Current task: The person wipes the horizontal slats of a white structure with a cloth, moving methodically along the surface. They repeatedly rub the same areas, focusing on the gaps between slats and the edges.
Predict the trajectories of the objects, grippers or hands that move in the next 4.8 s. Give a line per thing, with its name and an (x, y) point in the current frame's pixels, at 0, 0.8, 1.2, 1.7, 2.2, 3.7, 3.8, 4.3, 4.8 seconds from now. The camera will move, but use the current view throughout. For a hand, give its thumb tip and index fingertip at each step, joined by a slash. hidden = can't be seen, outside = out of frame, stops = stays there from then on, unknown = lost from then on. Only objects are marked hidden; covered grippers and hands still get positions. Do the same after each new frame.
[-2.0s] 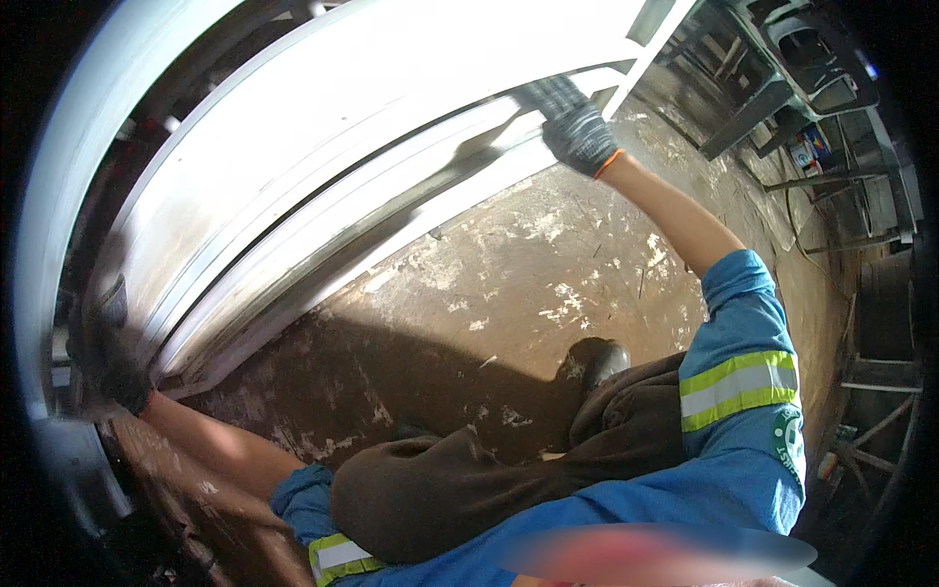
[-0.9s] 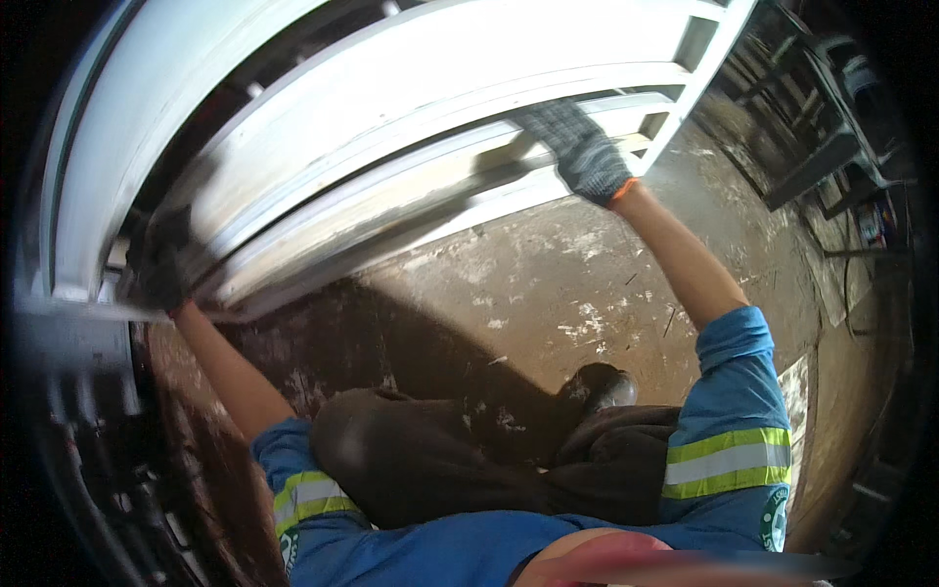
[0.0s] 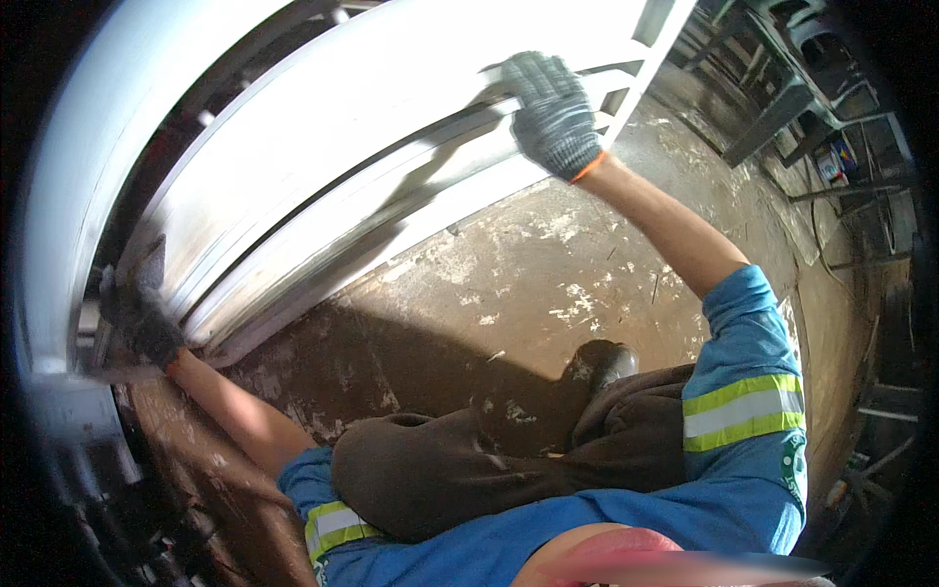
gray folded sanding pad: (508, 79) (524, 78) (519, 91) (572, 85) (650, 85) (350, 65) (425, 26) outside (301, 92)
left hand: (135, 271)/(124, 255) (481, 113)/(482, 85) (486, 117)/(497, 91) (403, 58)/(371, 2) (618, 26)/outside (186, 191)/(171, 196) (171, 184)/(166, 190) stops
right hand: (518, 109)/(511, 67) (535, 92)/(518, 76) (553, 108)/(540, 84) (597, 89)/(576, 58) (658, 102)/(643, 67) (389, 62)/(353, 30) (470, 26)/outside outside (335, 90)/(302, 54)

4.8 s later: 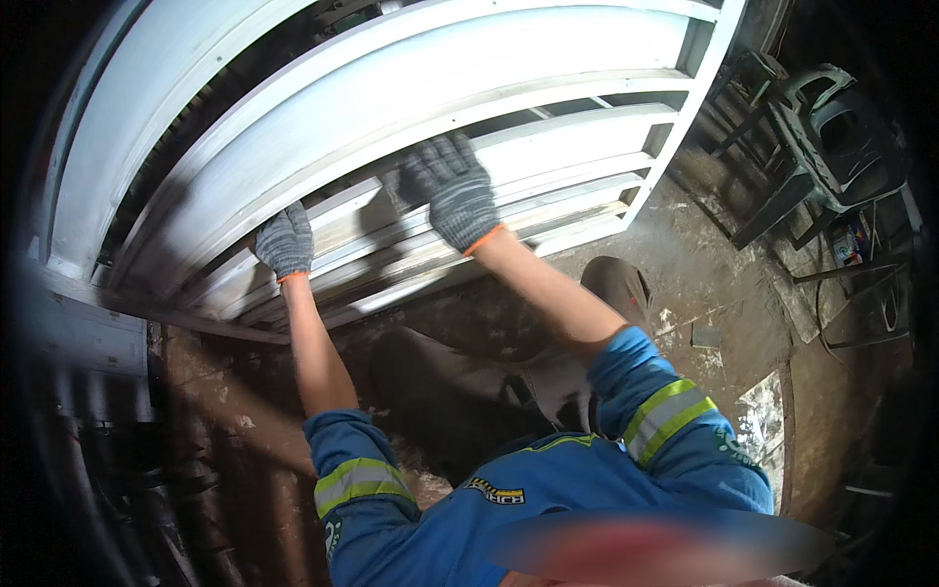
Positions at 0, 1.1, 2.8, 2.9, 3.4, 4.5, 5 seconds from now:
gray folded sanding pad: (411, 183) (337, 213) (267, 242) (274, 238) (363, 195) (201, 294) (239, 256)
left hand: (295, 202)/(286, 208) (296, 218)/(303, 207) (273, 247)/(273, 223) (281, 245)/(279, 220) (362, 213)/(348, 181) (217, 281)/(215, 270) (239, 267)/(235, 253)
right hand: (431, 187)/(413, 159) (357, 210)/(336, 188) (546, 148)/(534, 115) (545, 149)/(533, 116) (553, 139)/(540, 119) (573, 137)/(556, 117) (578, 132)/(569, 112)

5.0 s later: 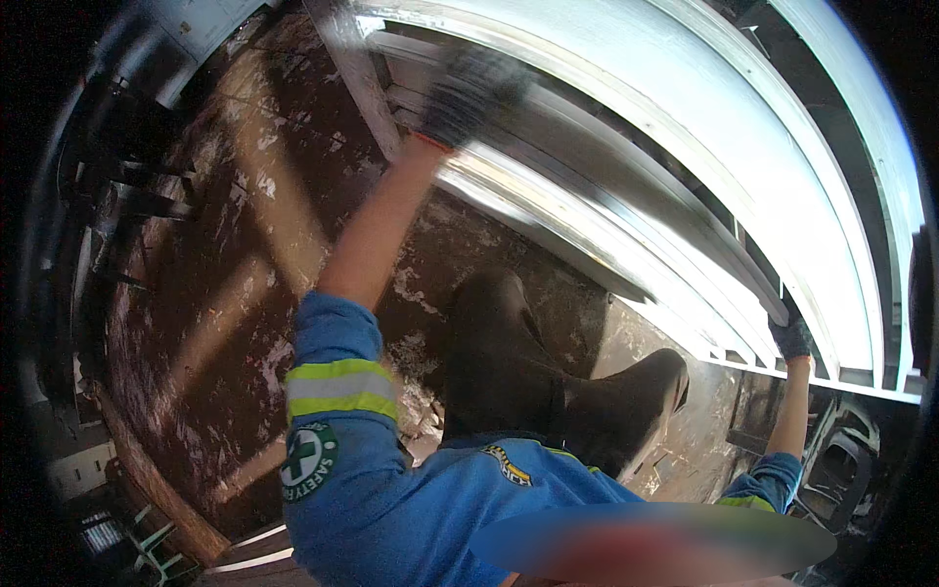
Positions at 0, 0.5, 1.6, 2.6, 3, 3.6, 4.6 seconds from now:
gray folded sanding pad: (506, 76) (446, 57) (442, 122) (715, 231) (650, 182) (617, 164) (647, 199)
left hand: (493, 83)/(505, 68) (438, 70)/(458, 48) (524, 144)/(535, 112) (693, 237)/(721, 213) (643, 199)/(668, 175) (596, 176)/(627, 146) (633, 213)/(668, 181)
right hand: (769, 308)/(778, 290) (770, 314)/(779, 297) (738, 279)/(748, 256) (757, 307)/(768, 277) (759, 302)/(770, 274) (758, 307)/(769, 278) (755, 297)/(766, 275)

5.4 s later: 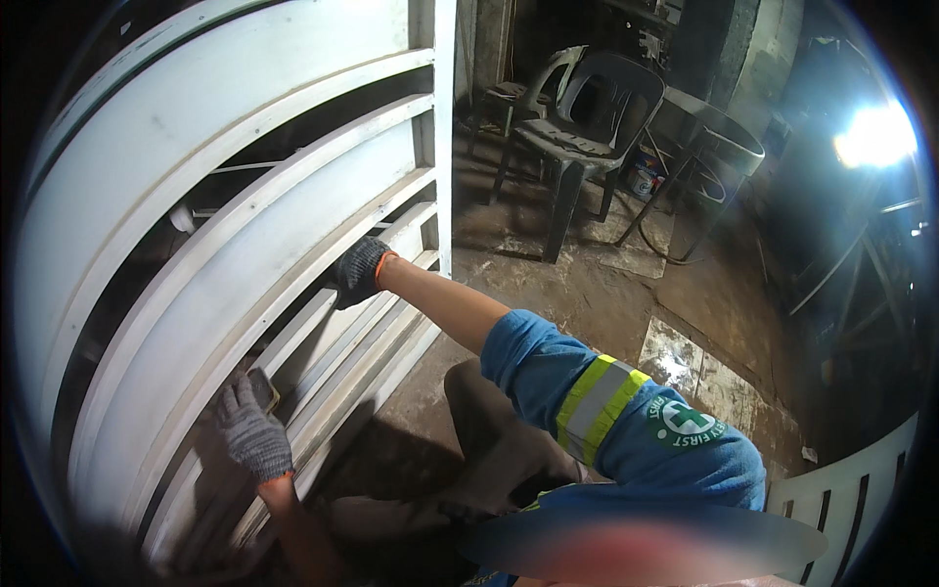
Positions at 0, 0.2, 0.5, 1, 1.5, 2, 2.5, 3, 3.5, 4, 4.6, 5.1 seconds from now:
gray folded sanding pad: (257, 392) (194, 459) (183, 466) (183, 427) (198, 456) (176, 488) (179, 480) (175, 502) (192, 493) (183, 493) (197, 475) (165, 516)
left hand: (253, 416)/(231, 380) (211, 473)/(187, 443) (198, 469)/(181, 444) (193, 435)/(174, 412) (206, 466)/(193, 444) (182, 494)/(174, 467) (188, 490)/(177, 469) (185, 511)/(170, 487) (193, 503)/(177, 485) (186, 511)/(171, 494) (206, 482)/(180, 467) (174, 515)/(158, 501)
right hand: (337, 303)/(321, 283) (331, 309)/(309, 289) (336, 306)/(316, 280) (340, 275)/(326, 242) (343, 294)/(326, 265) (339, 296)/(326, 271) (347, 289)/(331, 264) (349, 285)/(334, 261) (356, 276)/(341, 253) (371, 261)/(350, 238) (366, 269)/(353, 244) (354, 281)/(338, 258)

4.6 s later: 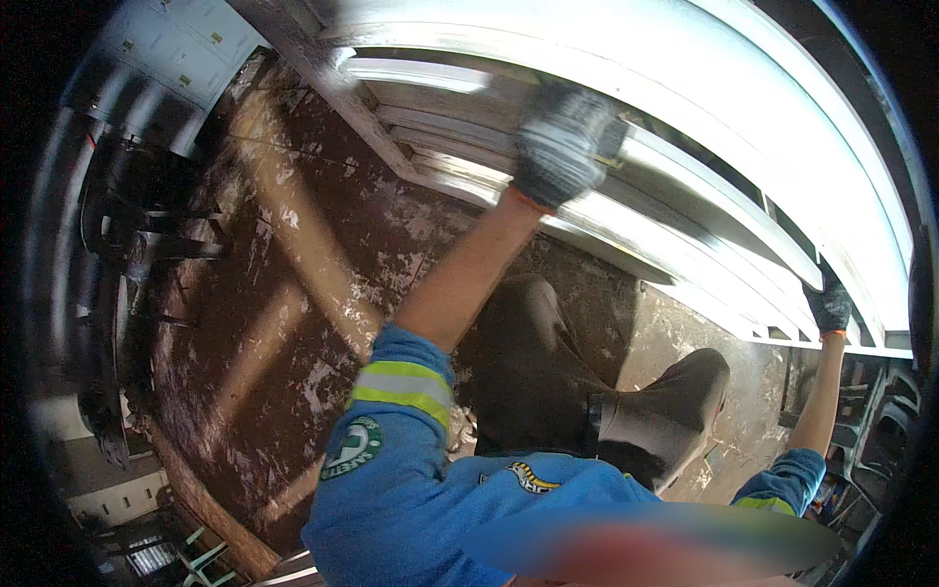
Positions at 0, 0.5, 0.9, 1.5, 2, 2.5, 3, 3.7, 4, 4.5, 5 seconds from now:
gray folded sanding pad: (599, 132) (488, 84) (703, 207) (666, 168) (703, 185) (592, 105) (701, 172) (627, 126) (495, 76) (352, 68) (767, 222)
left hand: (592, 145)/(601, 108) (499, 97)/(504, 72) (690, 203)/(711, 171) (653, 168)/(666, 140) (694, 196)/(691, 163) (594, 118)/(583, 93) (684, 174)/(693, 143) (617, 140)/(619, 102) (494, 92)/(488, 57) (374, 60)/(363, 41) (759, 225)/(757, 190)

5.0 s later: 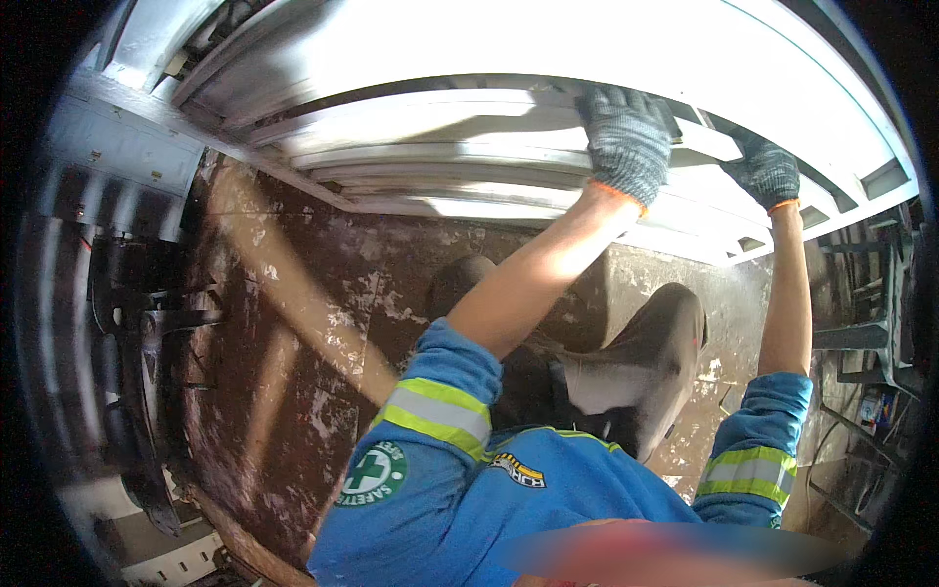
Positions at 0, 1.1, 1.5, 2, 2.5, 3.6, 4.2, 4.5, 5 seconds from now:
gray folded sanding pad: (650, 116) (532, 274) (554, 287) (505, 321) (301, 195) (739, 280) (583, 261) (541, 258) (552, 261)
left hand: (641, 123)/(624, 90) (522, 288)/(527, 272) (545, 294)/(546, 285) (510, 275)/(521, 275) (306, 199)/(301, 185) (725, 271)/(739, 261) (565, 271)/(572, 265) (551, 258)/(542, 252) (557, 267)/(541, 259)
right hand: (723, 161)/(733, 129) (434, 124)/(430, 72) (270, 158)/(260, 123) (283, 147)/(267, 117) (490, 139)/(472, 83) (841, 208)/(858, 176) (305, 217)/(315, 197) (453, 94)/(438, 59) (843, 193)/(839, 167)

